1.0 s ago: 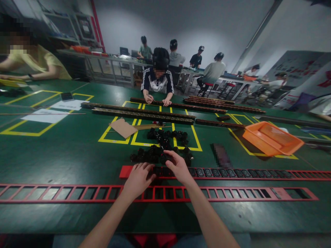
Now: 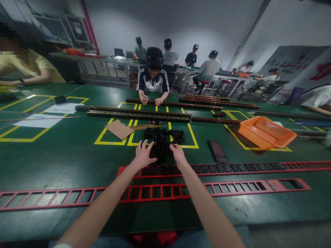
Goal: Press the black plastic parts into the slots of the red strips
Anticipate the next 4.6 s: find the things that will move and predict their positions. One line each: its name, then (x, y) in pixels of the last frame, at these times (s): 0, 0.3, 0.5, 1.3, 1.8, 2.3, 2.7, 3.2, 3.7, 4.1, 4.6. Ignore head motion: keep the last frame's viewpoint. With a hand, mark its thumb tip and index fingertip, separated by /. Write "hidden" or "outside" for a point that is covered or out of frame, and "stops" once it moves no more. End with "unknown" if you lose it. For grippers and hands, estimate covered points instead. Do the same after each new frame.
bunch of black plastic parts: (161, 149) (159, 140) (159, 140) stops
small black plastic part: hidden hidden (170, 140) (149, 161) (147, 168) (148, 170) stops
left hand: (156, 159)/(153, 143) (155, 149)/(152, 137) (153, 146)/(152, 136) (144, 164)/(148, 158) (147, 172)/(148, 163) (144, 175)/(146, 166) (145, 175)/(147, 166) (145, 176)/(148, 166) (142, 176)/(147, 167) (141, 175)/(144, 167) (142, 175)/(145, 167)
right hand: (170, 145)/(169, 144) (167, 137)/(165, 137) (167, 138)/(168, 136) (154, 165)/(153, 162) (153, 170)/(150, 167) (155, 174)/(152, 167) (155, 173)/(152, 167) (154, 173)/(152, 167) (149, 175)/(148, 165) stops

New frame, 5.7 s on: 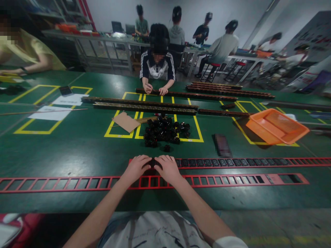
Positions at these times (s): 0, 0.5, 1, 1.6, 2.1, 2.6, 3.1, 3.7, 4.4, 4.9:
small black plastic part: hidden hidden hidden (184, 136) (183, 136) (176, 147) (159, 159) (148, 159) (143, 164) (142, 163)
left hand: (149, 165)/(153, 160) (150, 166)/(152, 160) (151, 165)/(153, 160) (152, 166)/(153, 160) (152, 165)/(153, 160) (152, 166)/(153, 160) (151, 166)/(152, 159) (145, 160)/(146, 154) (142, 168)/(144, 161) (141, 166)/(145, 158)
right hand: (155, 166)/(154, 159) (155, 166)/(154, 159) (166, 157)/(165, 151) (183, 141)/(184, 132) (183, 139)/(183, 135) (175, 150)/(175, 146) (158, 164)/(156, 153) (153, 166)/(149, 158) (152, 163)/(149, 161) (147, 166)/(143, 159)

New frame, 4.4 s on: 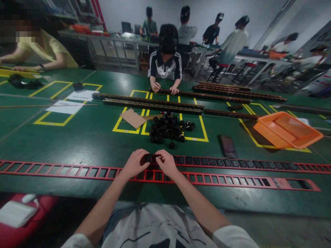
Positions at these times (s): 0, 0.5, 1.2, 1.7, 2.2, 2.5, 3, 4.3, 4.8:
small black plastic part: (148, 158) (148, 158) (149, 158) (149, 158) (149, 159) (149, 154) (149, 151) stops
left hand: (148, 163)/(150, 156) (147, 161)/(151, 153) (148, 161)/(151, 152) (147, 162)/(152, 153) (146, 163)/(152, 152) (147, 158)/(152, 149) (148, 154)/(152, 146) stops
right hand: (158, 158)/(155, 156) (153, 161)/(149, 154) (151, 160)/(151, 153) (152, 161)/(151, 153) (152, 162)/(151, 154) (152, 157)/(151, 151) (151, 155)/(152, 147) stops

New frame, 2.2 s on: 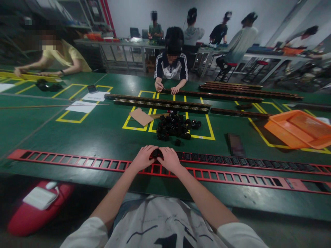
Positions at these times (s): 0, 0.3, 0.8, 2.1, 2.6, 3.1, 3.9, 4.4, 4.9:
small black plastic part: (156, 154) (156, 150) (156, 147) (157, 147) (157, 147) (157, 147) hidden hidden hidden
left hand: (153, 158)/(159, 148) (154, 153)/(159, 145) (155, 150)/(159, 142) (155, 149)/(158, 145) (155, 149)/(158, 144) (155, 149)/(158, 144) (161, 150)/(163, 145) (166, 150)/(168, 148) (166, 150)/(168, 148)
right hand: (159, 157)/(158, 150) (159, 153)/(158, 147) (158, 150)/(159, 143) (159, 149)/(158, 143) (159, 150)/(159, 144) (159, 149)/(158, 144) (178, 154)/(176, 147) (174, 153)/(172, 146) (173, 151)/(171, 146)

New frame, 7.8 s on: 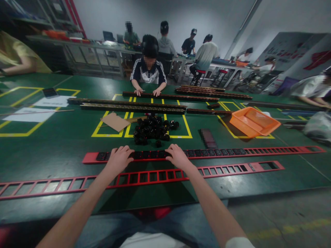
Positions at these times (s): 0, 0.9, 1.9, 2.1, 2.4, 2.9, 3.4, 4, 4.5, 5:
long red slotted strip holding black parts: (219, 153) (210, 154) (198, 155) (194, 155) (190, 154) (180, 155) (168, 155) (156, 156) (141, 157) (131, 158)
small black plastic part: (101, 157) (86, 158) (64, 161) (57, 161) (49, 162) (37, 162) (15, 162) outside outside outside
left hand: (132, 157)/(134, 152) (158, 161)/(159, 149) (150, 162)/(153, 150) (146, 162)/(149, 151) (146, 161)/(149, 154) (138, 162)/(140, 154) (151, 162)/(153, 152) (136, 162)/(138, 153) (118, 163)/(121, 155) (97, 164)/(102, 155)
right hand: (166, 157)/(164, 151) (171, 159)/(168, 150) (161, 161)/(160, 153) (155, 161)/(154, 153) (152, 161)/(151, 153) (172, 161)/(169, 153) (156, 162)/(156, 153) (167, 160)/(165, 151) (151, 163)/(151, 153) (160, 161)/(157, 148)

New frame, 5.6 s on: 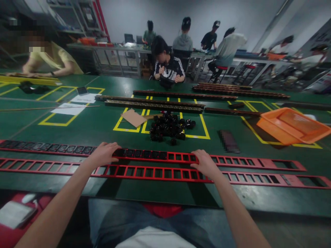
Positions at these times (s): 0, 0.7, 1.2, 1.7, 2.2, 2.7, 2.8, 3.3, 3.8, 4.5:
long red slotted strip holding black parts: (137, 154) (129, 153) (125, 150) (116, 148) stops
left hand: (117, 158)/(122, 150) (120, 156)/(122, 148) (157, 156)/(158, 148) (152, 154)/(152, 146) stops
right hand: (192, 163)/(190, 153) (184, 163)/(183, 153) (182, 159)/(181, 148) (175, 153)/(175, 144) (175, 141)/(175, 138) (176, 142)/(176, 139) (176, 142)/(176, 139) (177, 139)/(180, 134) (175, 141)/(177, 135) (172, 143)/(173, 137)

